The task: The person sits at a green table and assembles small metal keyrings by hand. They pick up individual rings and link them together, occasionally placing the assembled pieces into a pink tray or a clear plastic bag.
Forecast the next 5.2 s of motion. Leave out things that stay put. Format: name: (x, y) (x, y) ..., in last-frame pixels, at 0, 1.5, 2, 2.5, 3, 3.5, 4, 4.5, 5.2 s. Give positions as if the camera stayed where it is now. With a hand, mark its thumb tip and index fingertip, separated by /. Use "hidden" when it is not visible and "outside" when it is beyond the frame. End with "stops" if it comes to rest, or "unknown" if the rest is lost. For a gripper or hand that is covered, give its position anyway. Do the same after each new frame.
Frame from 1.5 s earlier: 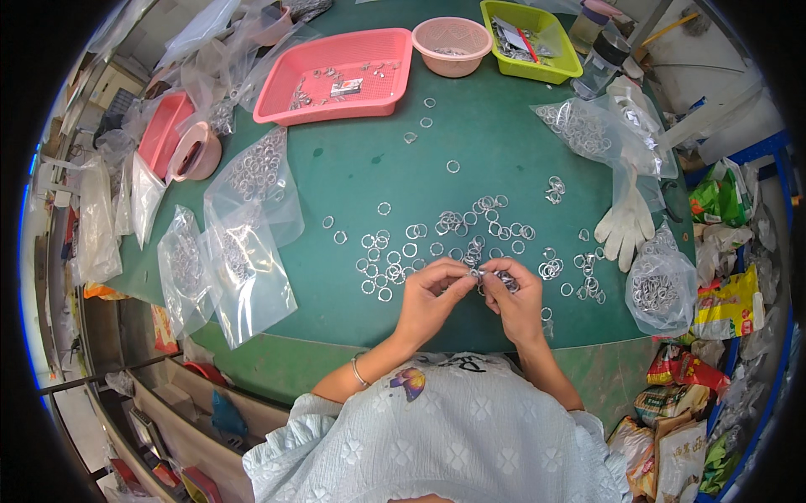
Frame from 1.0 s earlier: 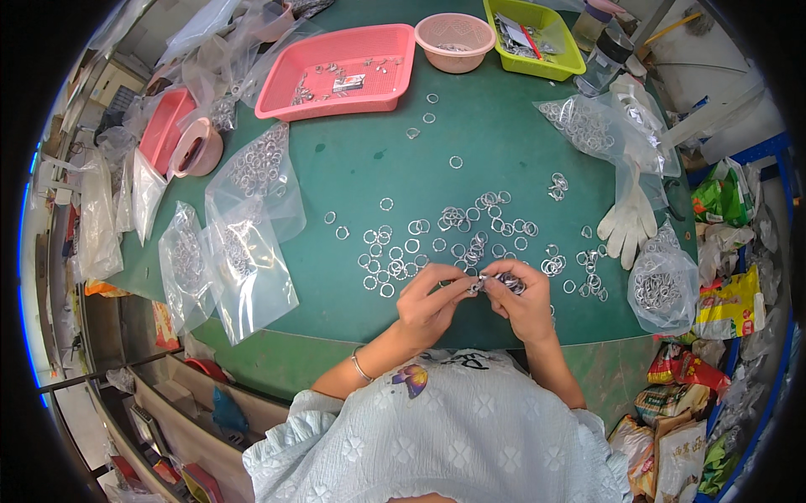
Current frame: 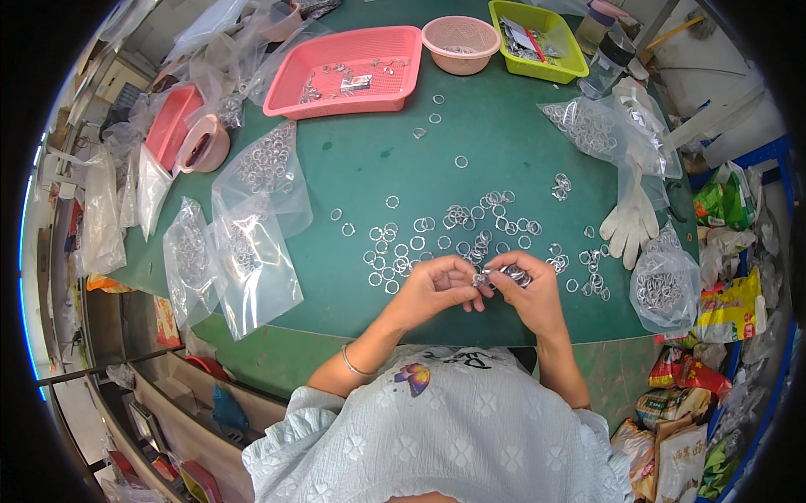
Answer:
large bunch of linked metal rings: (515, 274) (535, 255) (503, 260) (504, 264) (510, 269) (515, 265) (512, 260) (509, 256) (510, 276)
small cluster of metal rings: (482, 239) (482, 239) (482, 239) (482, 239) (482, 239) (482, 239) (480, 245) (481, 256) hidden
left hand: (473, 290)/(477, 283) (472, 261)/(473, 249) (464, 262)/(470, 256) (468, 271)/(471, 263) (469, 275)/(469, 266) (452, 258)/(455, 239) (453, 259)/(456, 242) (481, 271)/(479, 251) (460, 261)/(471, 247)
right hand: (491, 275)/(490, 268) (514, 250)/(513, 245) (480, 260)/(476, 245) (485, 266)/(483, 260) (490, 266)/(493, 263) (501, 264)/(502, 254) (491, 243)/(490, 236) (491, 252)/(493, 256) (507, 249)/(502, 257)

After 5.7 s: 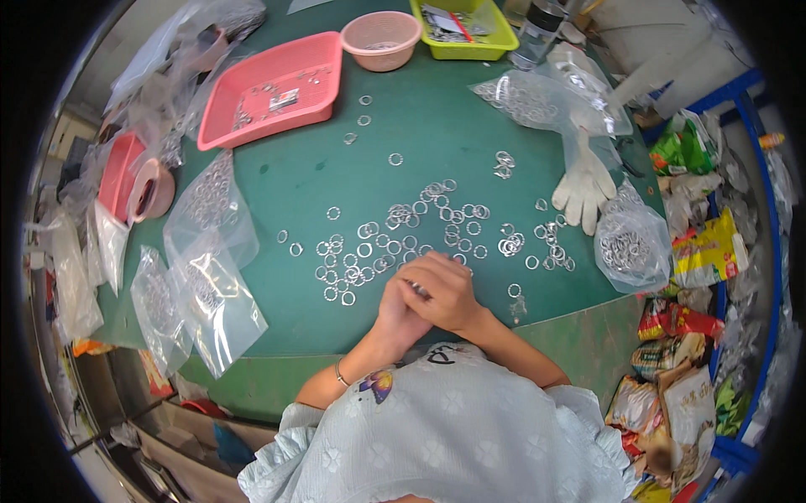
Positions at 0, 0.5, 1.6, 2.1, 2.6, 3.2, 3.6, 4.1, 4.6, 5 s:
large bunch of linked metal rings: (419, 289) (426, 286) (450, 313) (449, 293) (448, 290) (448, 293) (446, 290) (447, 280) (423, 266) (428, 260)
small cluster of metal rings: (545, 231) (545, 231) (516, 250) (485, 269) (478, 274) (474, 281) (472, 278) (470, 274) (444, 248) (451, 249)
left hand: (418, 263)/(437, 255) (420, 256)/(437, 257) (465, 285)/(476, 286) (468, 276)/(469, 276) (468, 280)/(471, 273) (468, 284)/(474, 280) (463, 278)/(469, 277) (465, 280)/(467, 270) (438, 252)/(440, 246) (446, 259)/(443, 246)
right hand: (406, 279)/(411, 275) (544, 259)/(553, 250) (534, 253)/(524, 250) (501, 265)/(492, 261) (489, 274)/(487, 267) (482, 276)/(479, 269) (483, 273)/(481, 270) (479, 281)/(478, 279) (456, 251)/(457, 251) (460, 244)/(456, 245)

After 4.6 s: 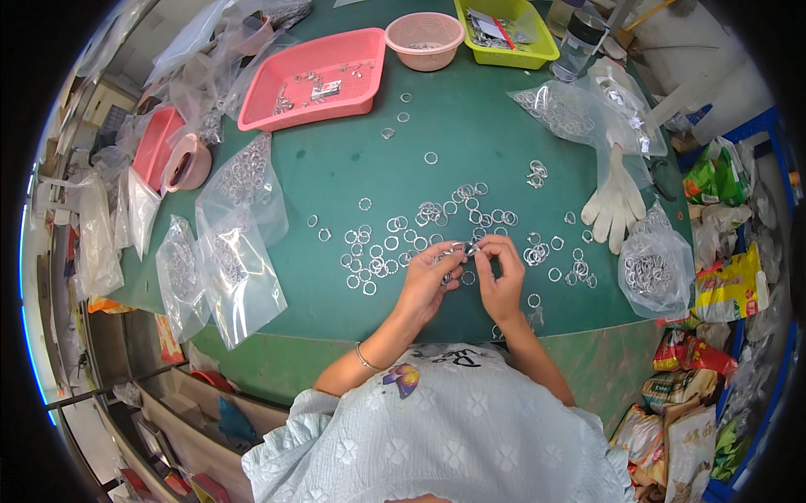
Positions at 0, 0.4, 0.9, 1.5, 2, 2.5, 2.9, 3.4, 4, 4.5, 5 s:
large bunch of linked metal rings: (447, 265) (452, 260) (442, 273) (450, 310) (429, 328) (413, 306) (412, 306) (410, 303) (431, 301) (424, 281) (424, 283)
single metal ring: (497, 332) (497, 332) (497, 332) (504, 300) hidden hidden hidden hidden hidden hidden hidden
small cluster of metal rings: (429, 213) (429, 213) (429, 213) (429, 213) (429, 213) (429, 213) (446, 246) (478, 249) (451, 271) (444, 275) (453, 270)
left hand: (462, 253)/(465, 248) (470, 261)/(468, 248) (438, 244)/(457, 264) (458, 286)/(478, 287) (428, 294)/(449, 315) (400, 279)/(427, 280) (402, 282)/(423, 282) (402, 278)/(422, 277) (440, 277)/(451, 275) (443, 274)/(446, 269) (446, 287)/(446, 278)
right hand: (481, 254)/(482, 254) (485, 248)/(481, 248) (507, 269)/(517, 255) (495, 310)/(499, 298) (439, 273)/(434, 259) (432, 282)/(430, 266) (444, 249)/(441, 236) (481, 245)/(474, 233) (453, 281)/(441, 261) (453, 275)/(447, 265) (462, 260)/(457, 256)

